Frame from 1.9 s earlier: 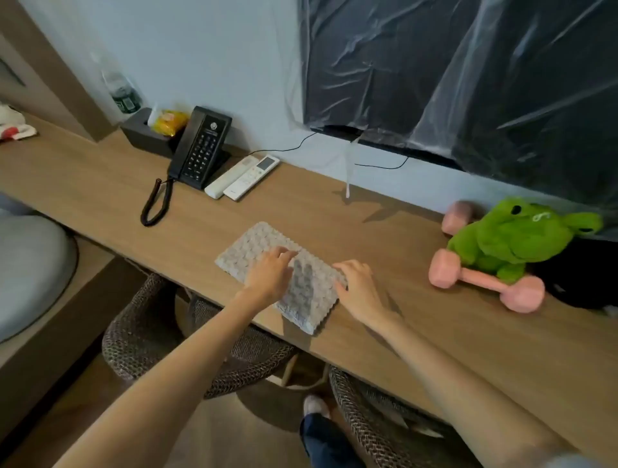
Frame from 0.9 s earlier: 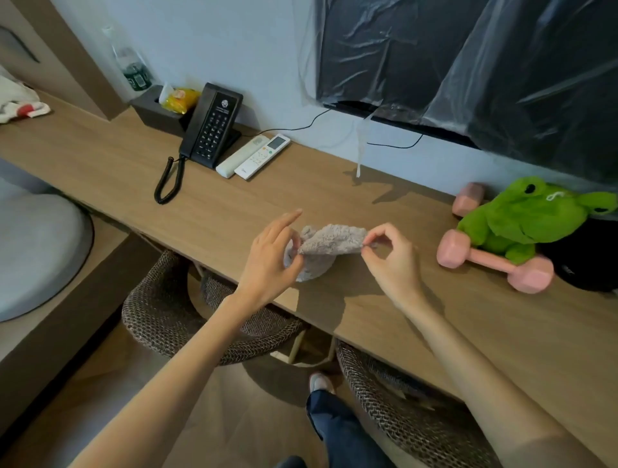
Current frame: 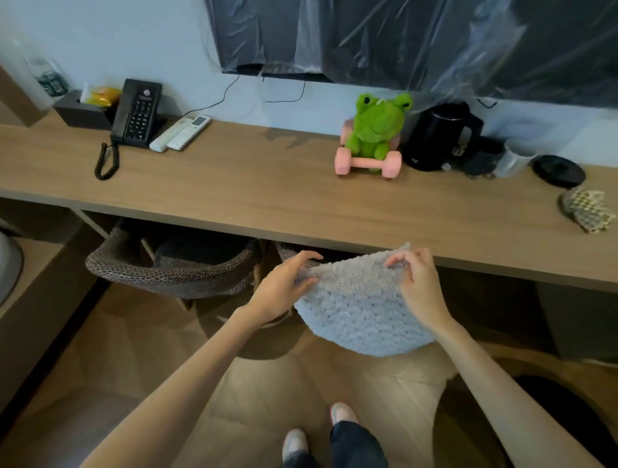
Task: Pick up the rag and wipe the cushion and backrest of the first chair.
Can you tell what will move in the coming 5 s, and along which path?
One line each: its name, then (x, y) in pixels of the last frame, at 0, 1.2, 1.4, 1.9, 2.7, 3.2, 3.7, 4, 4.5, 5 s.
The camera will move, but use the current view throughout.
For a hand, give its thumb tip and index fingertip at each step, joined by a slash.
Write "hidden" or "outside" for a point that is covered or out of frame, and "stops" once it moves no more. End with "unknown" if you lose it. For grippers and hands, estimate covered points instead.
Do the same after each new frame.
light gray textured rag: (359, 304) (351, 284) (350, 300) (319, 416) outside outside outside (327, 449) outside outside
woven upholstered chair with wooden arms: (314, 256) (348, 265) (346, 274) (333, 338) outside outside outside outside outside (265, 447)
left hand: (317, 279)/(321, 256) (332, 290)/(345, 273) (328, 300)/(342, 288) (296, 410)/(316, 391) outside outside outside outside outside outside
right hand: (403, 270)/(386, 269) (378, 308)/(370, 276) (377, 326)/(367, 294) (357, 456)/(346, 411) outside outside (358, 430)/(341, 423) (308, 425)/(298, 434) outside outside

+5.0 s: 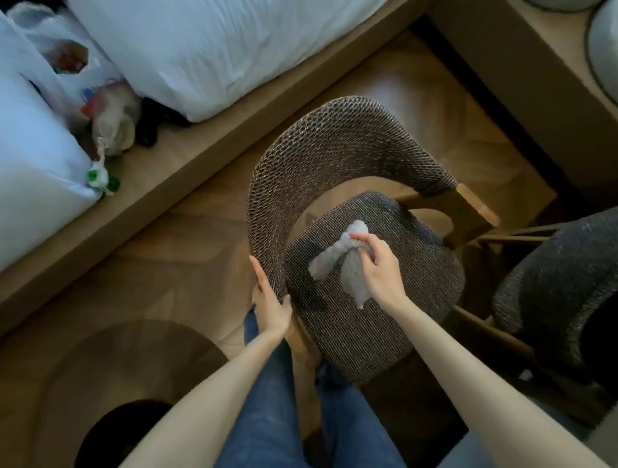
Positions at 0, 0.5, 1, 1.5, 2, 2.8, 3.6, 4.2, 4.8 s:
light gray textured rag: (345, 261) (333, 222) (359, 189) (345, 199) (342, 208) (379, 193) (359, 203) (350, 201) (335, 198)
woven upholstered chair with wooden arms: (362, 251) (366, 206) (351, 194) stops
left hand: (290, 294)/(249, 258) (280, 181)/(262, 133) (334, 173)/(343, 147) (339, 199)/(337, 174) (330, 194)/(327, 192) (341, 159)/(348, 157) (339, 180)/(339, 170) (332, 173)/(332, 162) (317, 173)/(322, 160)
right hand: (362, 249)/(351, 236) (357, 212)/(352, 199) (379, 190)/(380, 174) (355, 211)/(355, 207) (349, 217)/(353, 210) (427, 195)/(426, 190) (397, 206)/(416, 200) (374, 183)/(383, 176) (325, 205)/(341, 181)

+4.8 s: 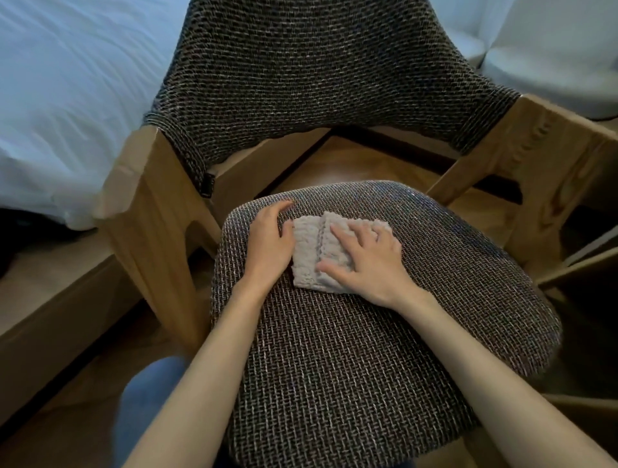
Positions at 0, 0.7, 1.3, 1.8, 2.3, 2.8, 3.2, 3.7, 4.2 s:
light gray textured rag: (333, 251) (354, 187) (316, 176) (307, 194) (301, 194) (376, 179) (354, 178) (344, 175) (339, 188)
left hand: (288, 217)/(290, 197) (290, 200)/(291, 185) (263, 205)/(262, 190) (257, 205)/(257, 189) (254, 208)/(246, 189) (274, 210)/(271, 198) stops
right hand: (320, 263)/(332, 224) (324, 198)/(334, 174) (301, 187)/(310, 171) (283, 202)/(296, 185) (273, 201)/(280, 194) (352, 183)/(367, 178) (338, 179)/(349, 189) (335, 190)/(344, 182) (323, 192)/(334, 200)

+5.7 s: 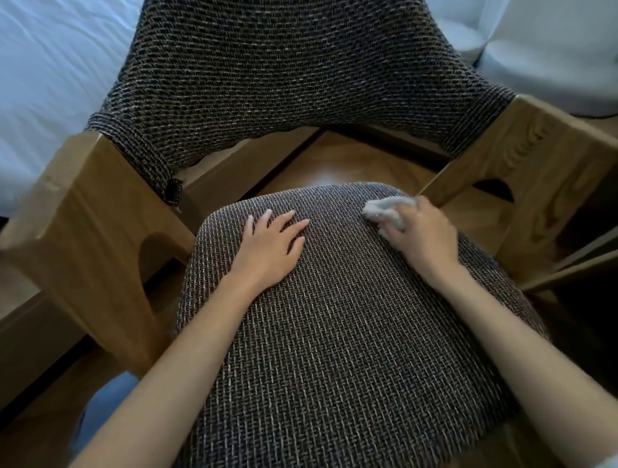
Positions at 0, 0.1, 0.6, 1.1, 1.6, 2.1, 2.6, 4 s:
light gray textured rag: (390, 210) (417, 200) (467, 278) (382, 175) (440, 226) (479, 296) (386, 203) (399, 273)
left hand: (303, 235)/(307, 215) (312, 243)/(313, 220) (370, 252)/(365, 226) (370, 252)/(367, 226) (370, 252)/(367, 226) (366, 254)/(364, 230) (348, 245)/(349, 225) (341, 241)/(341, 220)
right hand: (382, 225)/(390, 208) (410, 212)/(410, 199) (460, 286)/(463, 277) (371, 183)/(376, 179) (433, 237)/(433, 221) (467, 309)/(472, 302) (377, 209)/(378, 197) (390, 285)/(394, 278)

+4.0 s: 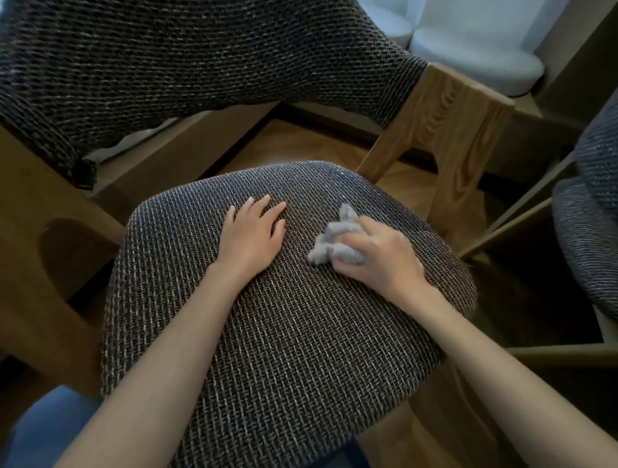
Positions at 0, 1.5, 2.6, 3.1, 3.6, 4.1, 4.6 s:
light gray textured rag: (341, 241) (369, 289) (416, 269) (363, 306) (304, 223) (273, 160) (309, 153)
left hand: (284, 217)/(283, 197) (309, 257)/(299, 228) (307, 258)/(304, 235) (296, 260)/(291, 236) (253, 227)/(249, 208) (236, 194)/(233, 178) (233, 189)/(229, 172)
right hand: (333, 254)/(336, 247) (365, 309)/(370, 295) (404, 278)/(409, 270) (355, 324)/(361, 310) (293, 233)/(297, 215) (264, 169)/(272, 160) (302, 162)/(306, 155)

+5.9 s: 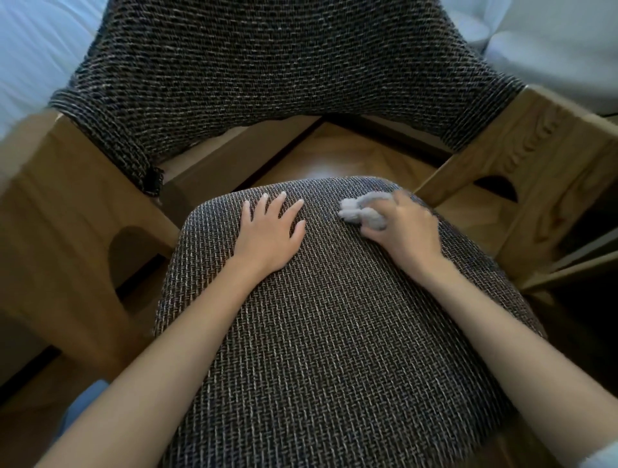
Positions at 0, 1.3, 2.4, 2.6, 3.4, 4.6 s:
light gray textured rag: (367, 210) (392, 339) (402, 387) (357, 316) (296, 181) (271, 216)
left hand: (303, 220)/(300, 196) (335, 309)/(325, 271) (322, 319)/(315, 283) (284, 298)/(276, 267) (276, 245)/(268, 220) (238, 231)/(230, 210)
right hand: (361, 226)/(362, 207) (384, 365)/(390, 339) (398, 414)/(407, 397) (352, 333)/(352, 306) (287, 187)/(296, 175) (264, 233)/(271, 222)

